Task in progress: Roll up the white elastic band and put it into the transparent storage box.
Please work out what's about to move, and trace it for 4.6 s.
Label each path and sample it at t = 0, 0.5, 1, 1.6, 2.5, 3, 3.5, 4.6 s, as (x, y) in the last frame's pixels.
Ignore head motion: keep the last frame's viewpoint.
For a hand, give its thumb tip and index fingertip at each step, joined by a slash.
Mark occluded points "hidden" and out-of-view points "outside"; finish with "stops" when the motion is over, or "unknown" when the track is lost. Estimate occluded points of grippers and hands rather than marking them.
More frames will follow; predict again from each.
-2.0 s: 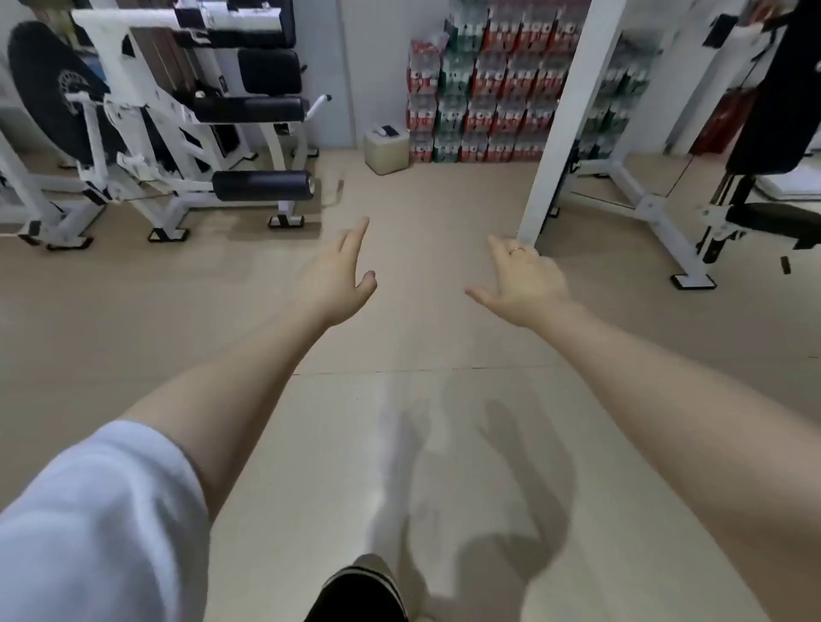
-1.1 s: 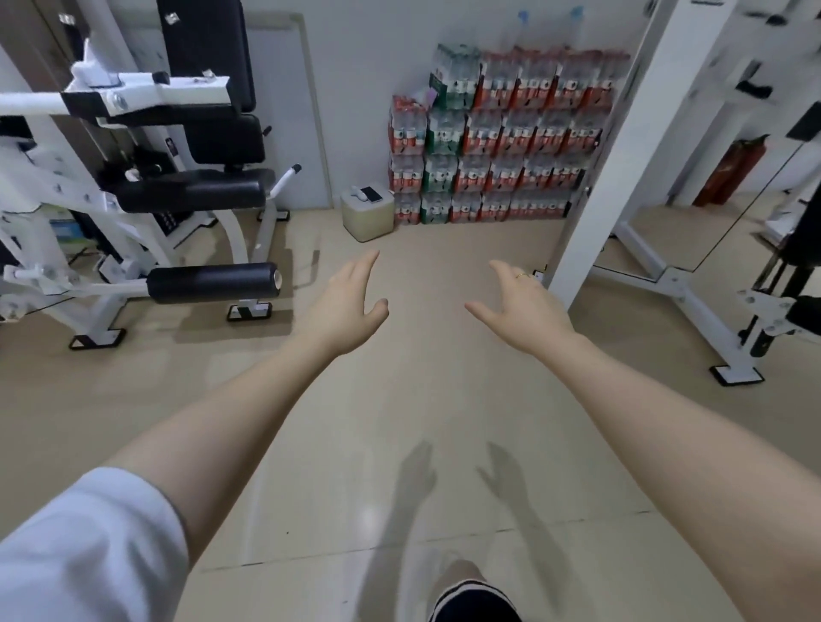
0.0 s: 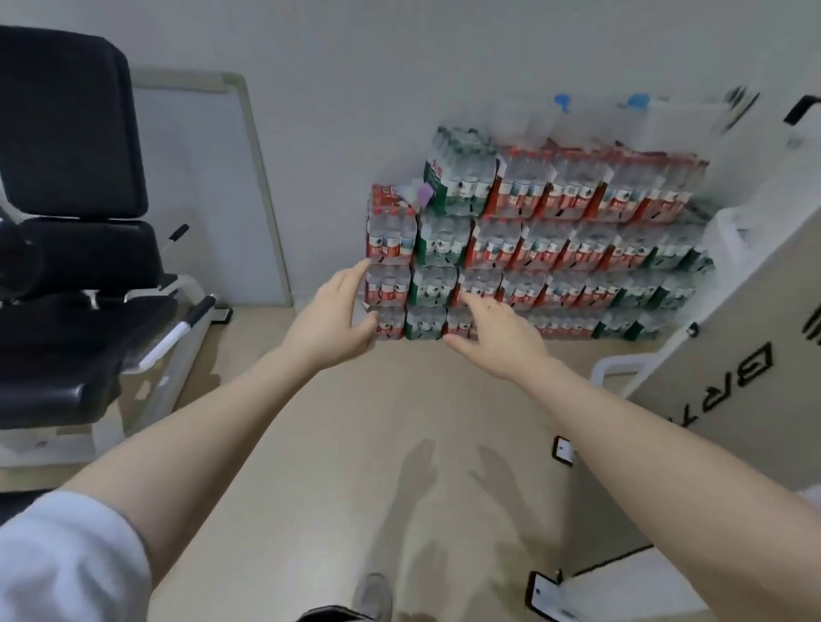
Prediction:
white elastic band: (409, 194) (409, 194) (409, 194) (416, 185) (412, 162) (410, 167) hidden (414, 175)
pink elastic band: (425, 195) (425, 195) (425, 195) (425, 195) (425, 195) (425, 195) (389, 196) (397, 173)
left hand: (376, 305)/(368, 251) (440, 183)/(436, 154) (402, 157)/(393, 138) (389, 159)/(385, 154) (407, 157)/(401, 148) (392, 195)/(391, 186) (387, 186)/(387, 188) (380, 174)/(381, 172)
right hand: (444, 330)/(461, 290) (476, 201)/(489, 184) (435, 163)/(439, 155) (416, 173)/(418, 177) (410, 148)/(408, 142) (420, 149)/(416, 149) (391, 178)/(400, 175) (422, 155)/(422, 155)

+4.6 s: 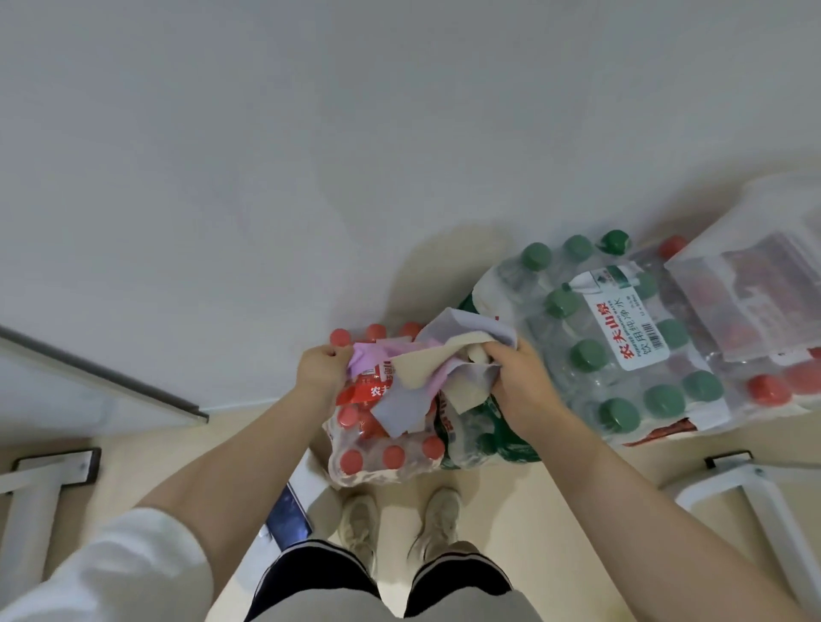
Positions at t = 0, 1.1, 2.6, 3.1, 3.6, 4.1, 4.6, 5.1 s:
white elastic band: (443, 362) (457, 363) (497, 334) (551, 327) (635, 338) outside (659, 378) (580, 334)
pink elastic band: (398, 359) (414, 367) (397, 370) (429, 374) (473, 378) stops
lavender-blue elastic band: (423, 385) (389, 380) (398, 405) (416, 389) stops
left hand: (350, 348)/(352, 360) (384, 350)/(377, 346) (388, 380)/(379, 365) (549, 357)/(560, 257) (728, 194)/(772, 198) outside (611, 243)/(622, 268) (533, 221)/(538, 219)
right hand: (475, 344)/(470, 324) (476, 347)/(465, 344) (538, 298)/(528, 278) (613, 255)/(648, 250) (734, 253)/(750, 233) outside (674, 413)/(662, 386) (594, 308)/(597, 281)

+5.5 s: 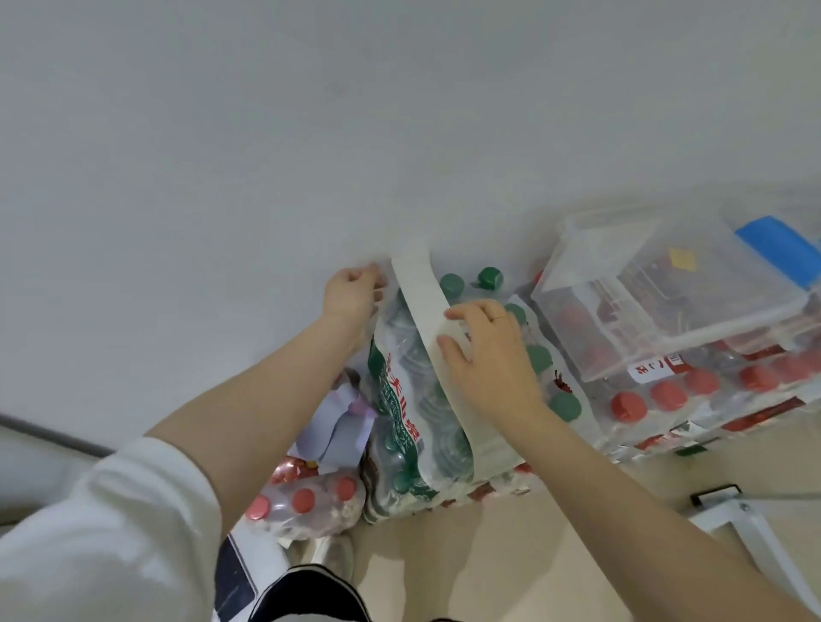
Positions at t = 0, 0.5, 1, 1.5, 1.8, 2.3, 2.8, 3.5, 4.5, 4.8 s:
pink elastic band: (366, 415) (302, 409) (313, 389) (350, 513) (407, 610) (459, 603) (339, 502) (323, 371) (282, 425) (295, 408)
lavender-blue elastic band: (333, 430) (340, 425) (328, 421) (374, 512) (369, 538) (336, 517) (291, 452) (307, 428) (294, 436) (291, 435)
left hand: (374, 267)/(380, 276) (325, 458)/(309, 405) (274, 387)/(288, 381) (318, 479)/(312, 518) (319, 540)/(329, 567) (243, 540)/(252, 560) (210, 446)/(229, 444) (299, 441)/(273, 407) (262, 421)/(265, 413) (272, 416)/(274, 403)
right hand: (442, 330)/(444, 308) (359, 406)/(364, 373) (336, 389)/(342, 404) (374, 474)/(354, 469) (425, 576)/(448, 589) (491, 479)/(498, 527) (356, 444)/(334, 409) (307, 400)/(346, 334) (285, 434)/(288, 407) (267, 425)/(278, 416)

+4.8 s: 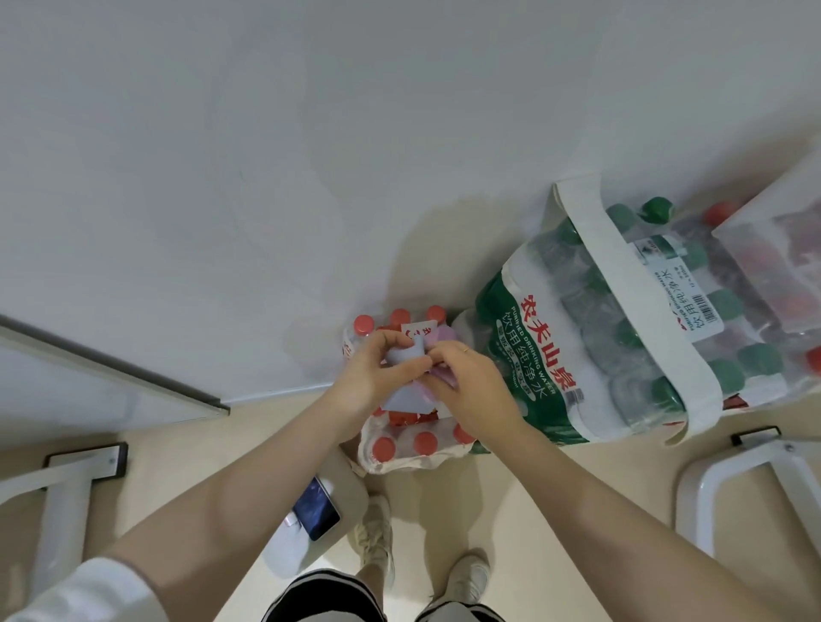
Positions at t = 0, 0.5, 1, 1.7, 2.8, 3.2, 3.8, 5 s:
pink elastic band: (441, 353) (477, 351) (493, 355) (437, 345) (422, 335) (533, 307) (777, 484) outside
lavender-blue elastic band: (408, 378) (407, 363) (426, 390) (420, 382) (457, 396) stops
left hand: (431, 362)/(418, 347) (379, 338)/(378, 350) (451, 342)/(454, 352) (424, 319)/(439, 322) (420, 294)/(412, 292) (493, 262)/(501, 253) (792, 432)/(804, 436) outside
right hand: (416, 371)/(422, 361) (525, 327)/(522, 340) (512, 306)/(519, 321) (511, 342)/(501, 318) (467, 314)/(459, 288) (554, 293)/(557, 285) outside/(818, 426) outside

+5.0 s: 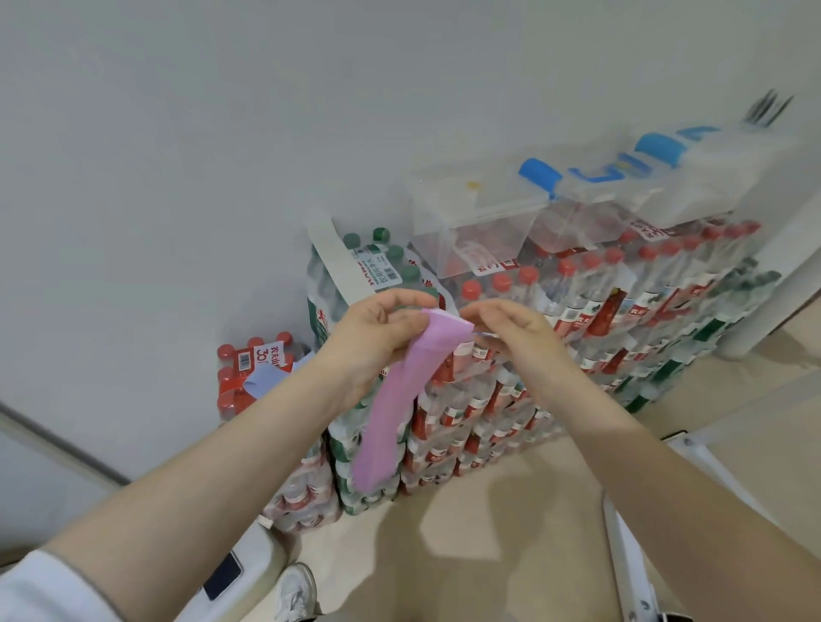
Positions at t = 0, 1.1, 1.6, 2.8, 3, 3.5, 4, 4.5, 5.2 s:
pink elastic band: (400, 391) (415, 374) (429, 367) (398, 284) (403, 266) (396, 288) (382, 270) (405, 290) (405, 290)
lavender-blue elastic band: (269, 380) (269, 380) (269, 380) (269, 380) (269, 380) (269, 380) (269, 380) (295, 377) (290, 359)
left hand: (428, 319)/(437, 306) (430, 308)/(439, 304) (428, 294)/(442, 301) (360, 192)/(364, 195) (337, 173)/(341, 174) (337, 208)/(336, 206) (321, 214)/(318, 206) (270, 382)/(274, 371) (289, 356)/(287, 349)
right hand: (476, 307)/(458, 309) (433, 315)/(438, 324) (442, 291)/(420, 300) (403, 294)/(396, 284) (412, 285)/(409, 274) (400, 274)/(399, 286) (385, 283)/(384, 276) (307, 368)/(310, 379) (316, 360)/(308, 361)

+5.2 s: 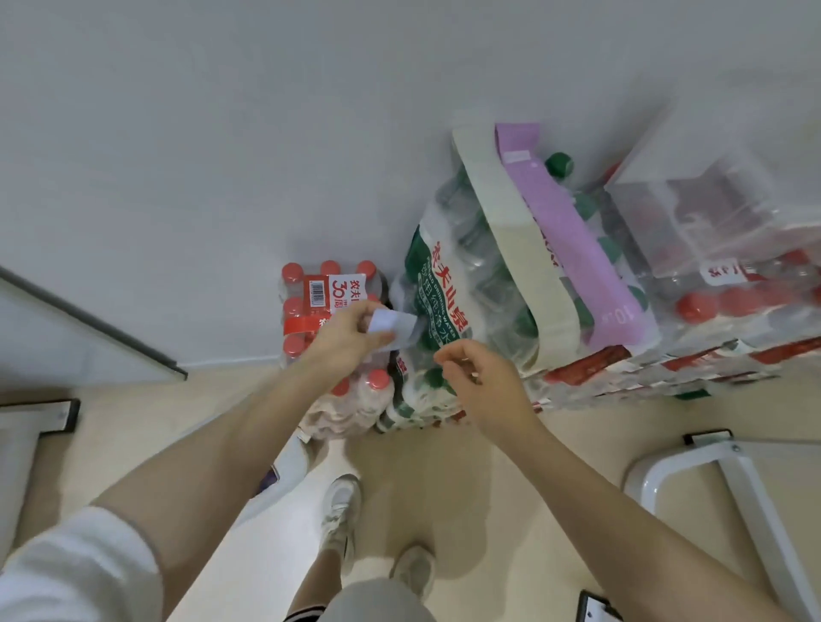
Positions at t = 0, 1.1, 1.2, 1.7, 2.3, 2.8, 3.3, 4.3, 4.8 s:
pink elastic band: (570, 237) (570, 237) (570, 237) (570, 237) (570, 237) (570, 237) (547, 226) (621, 287) (621, 287)
lavender-blue elastic band: (391, 327) outside outside (786, 333) (642, 228) (637, 237) (640, 241) (670, 295) (670, 295)
left hand: (397, 330)/(393, 316) outside outside (739, 126)/(757, 155) (576, 104)/(589, 111) (639, 289)/(620, 271) (598, 309)/(605, 292) outside outside/(775, 110)
right hand: (444, 358)/(432, 355) outside outside (791, 395)/(760, 383) (678, 288)/(684, 309) (665, 294)/(663, 323) (643, 314)/(635, 329) outside outside/(818, 155)

